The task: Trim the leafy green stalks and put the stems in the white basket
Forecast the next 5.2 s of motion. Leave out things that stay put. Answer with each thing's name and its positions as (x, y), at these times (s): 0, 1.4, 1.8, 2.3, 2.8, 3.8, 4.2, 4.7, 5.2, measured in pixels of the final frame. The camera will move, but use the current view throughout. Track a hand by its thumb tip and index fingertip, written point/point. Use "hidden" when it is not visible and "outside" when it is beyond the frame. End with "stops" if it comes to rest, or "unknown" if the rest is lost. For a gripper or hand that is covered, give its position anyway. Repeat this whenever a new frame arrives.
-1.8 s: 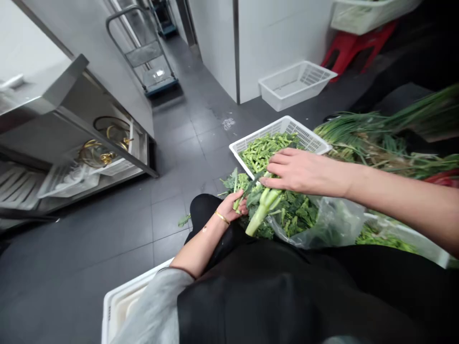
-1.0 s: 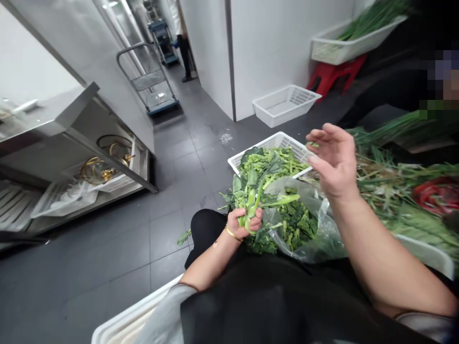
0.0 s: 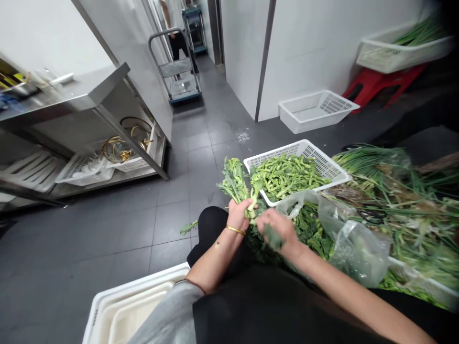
bunch of leafy green stalks: (237, 184) (242, 187) (228, 180) (244, 180) (245, 183) (232, 190) (245, 197) (243, 200) (245, 190)
left hand: (254, 198)/(248, 193) (256, 204)/(255, 201) (244, 191)/(242, 192) (257, 195)/(254, 192) (256, 195)/(254, 199) (249, 201)/(246, 201) (255, 209)/(253, 207) (260, 214)/(257, 213) (237, 205)/(243, 212)
right hand: (261, 217)/(263, 228) (250, 191)/(261, 197) (256, 225)/(255, 228) (280, 167)/(283, 176) (257, 217)/(261, 226) (252, 227)/(252, 225) (258, 197)/(264, 203) (265, 190)/(269, 196) (266, 203)/(265, 210)

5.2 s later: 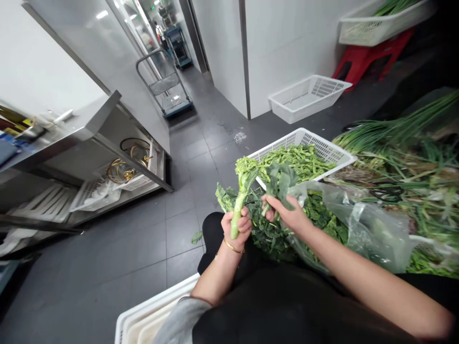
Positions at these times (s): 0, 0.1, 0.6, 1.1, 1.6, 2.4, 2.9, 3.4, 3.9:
bunch of leafy green stalks: (240, 191) (245, 196) (239, 195) (228, 192) (234, 196) (237, 200) (250, 207) (256, 212) (250, 210)
left hand: (235, 208)/(242, 214) (244, 213)/(253, 215) (231, 210)/(242, 214) (228, 208)/(237, 207) (236, 207)/(244, 209) (245, 213)/(245, 209) (264, 222)/(257, 215) unknown
right hand: (261, 202)/(262, 209) (252, 192)/(257, 195) (256, 191)/(255, 199) (257, 226)/(262, 223) (248, 229)/(254, 232) (260, 214)/(259, 202) (275, 203)/(270, 202) (266, 194)/(273, 199) (267, 198)/(276, 205)

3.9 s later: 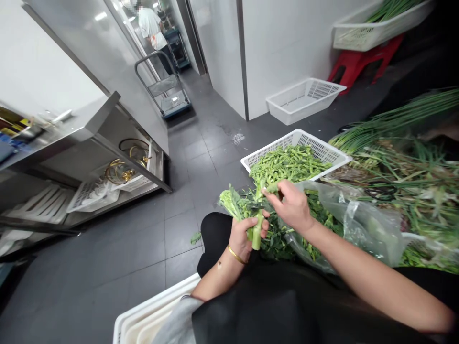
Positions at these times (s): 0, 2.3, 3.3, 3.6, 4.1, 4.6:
bunch of leafy green stalks: (249, 208) hidden (250, 197) (236, 202) (243, 198) (240, 195)
right hand: (266, 197)/(274, 203) (261, 225)/(256, 226) (258, 198)/(265, 201) (268, 193)/(267, 196) (257, 199)/(262, 205) (254, 215)/(263, 218)

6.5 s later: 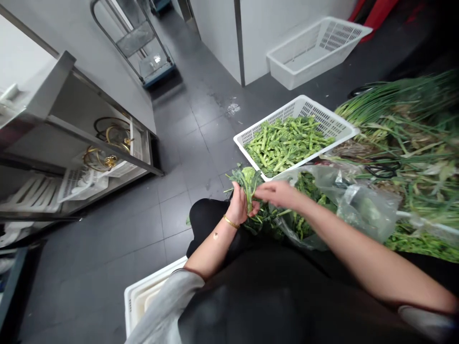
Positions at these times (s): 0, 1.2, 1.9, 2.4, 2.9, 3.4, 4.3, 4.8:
bunch of leafy green stalks: (248, 184) (227, 184) (236, 193) (236, 196) (236, 197) (251, 207) (242, 195) hidden
left hand: (236, 180)/(263, 192) (229, 188)/(232, 197) (233, 197)/(241, 208) (235, 194)/(240, 199) (238, 196)/(243, 202) (248, 203)/(248, 211) (242, 189)/(247, 199) (295, 181)/(284, 161)

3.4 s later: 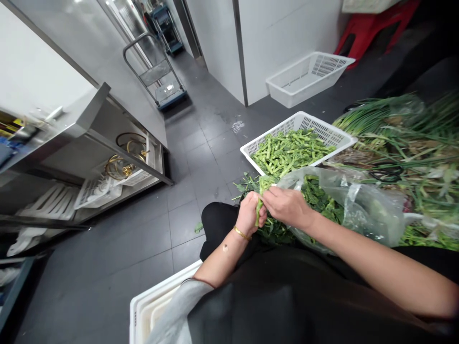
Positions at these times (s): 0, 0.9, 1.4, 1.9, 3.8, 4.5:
bunch of leafy green stalks: (262, 198) (252, 190) hidden hidden hidden hidden
clear plastic bag of greens: (339, 206) (339, 206) (337, 203) (383, 185) (338, 202) (342, 199)
bunch of leafy green stalks: hidden hidden hidden hidden (324, 197) (241, 181)
left hand: (259, 193)/(259, 202) (252, 185)/(257, 193) (300, 179)/(289, 163) (361, 128)/(355, 133) (285, 158)/(278, 151) (263, 210)/(266, 207)
right hand: (262, 196)/(266, 202) (258, 227)/(265, 229) (315, 197)/(315, 200) (377, 174)/(382, 167) (343, 204)/(334, 199) (268, 206)/(246, 200)

